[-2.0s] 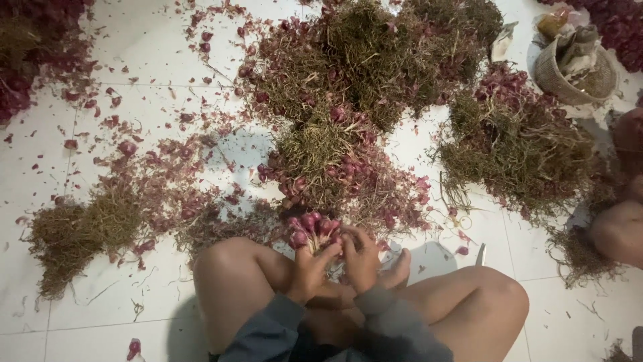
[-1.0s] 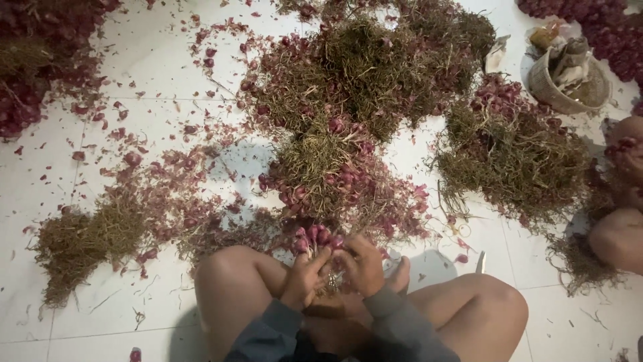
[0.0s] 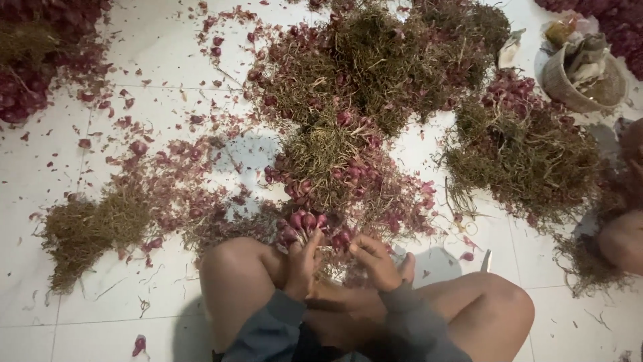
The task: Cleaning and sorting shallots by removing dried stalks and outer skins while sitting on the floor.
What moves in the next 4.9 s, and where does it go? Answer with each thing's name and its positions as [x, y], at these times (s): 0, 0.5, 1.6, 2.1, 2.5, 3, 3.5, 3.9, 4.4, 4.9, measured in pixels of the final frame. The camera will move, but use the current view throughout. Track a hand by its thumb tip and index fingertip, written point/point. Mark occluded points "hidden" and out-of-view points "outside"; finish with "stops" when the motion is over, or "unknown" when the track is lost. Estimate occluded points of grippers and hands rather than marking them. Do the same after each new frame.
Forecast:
bunch of red shallots with dried stalks: [305, 230] [314, 235] [315, 232] [300, 231] [317, 238] [316, 240] [318, 236] stops
left hand: [316, 233]/[317, 245] [341, 229]/[328, 233] [343, 246]/[331, 238] [315, 236]/[316, 245] [327, 246]/[327, 253] [322, 250]/[333, 252] [319, 248]/[329, 242] [323, 239]/[344, 247] [321, 237]/[338, 250] [319, 237]/[340, 245]
right hand: [349, 247]/[348, 255] [343, 243]/[342, 252] [345, 243]/[345, 251] [371, 237]/[368, 246] [366, 237]/[365, 245] [334, 236]/[329, 239] [331, 241]/[332, 239] [326, 247]/[326, 242] [327, 252]/[328, 232] [328, 251]/[330, 238]

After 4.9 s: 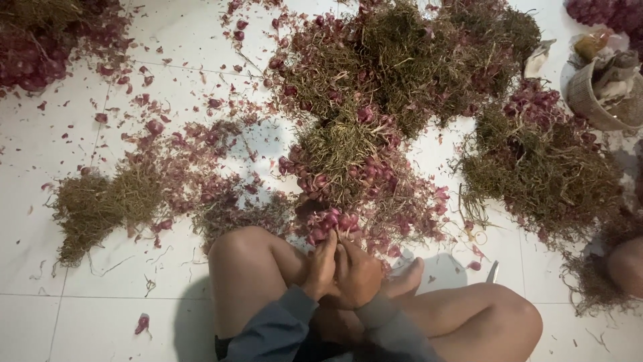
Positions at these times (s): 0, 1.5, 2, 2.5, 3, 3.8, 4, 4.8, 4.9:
bunch of red shallots with dried stalks: [333, 228] [329, 232] [329, 237] [336, 238] [290, 214] [262, 202] [272, 200] [313, 221] [318, 223]
left hand: [330, 233]/[350, 243] [336, 243]/[343, 252] [340, 252]/[345, 241] [347, 252]/[351, 257] [290, 211]/[299, 232] [258, 205]/[275, 209] [271, 205]/[287, 212] [316, 227]/[324, 239] [322, 230]/[328, 243]
right hand: [340, 248]/[342, 235] [345, 256]/[357, 222] [344, 227]/[348, 226] [362, 222]/[360, 231] [388, 245]/[388, 241] [374, 207]/[374, 201] [363, 202]/[373, 193] [421, 308]/[421, 287] [402, 327]/[398, 312]

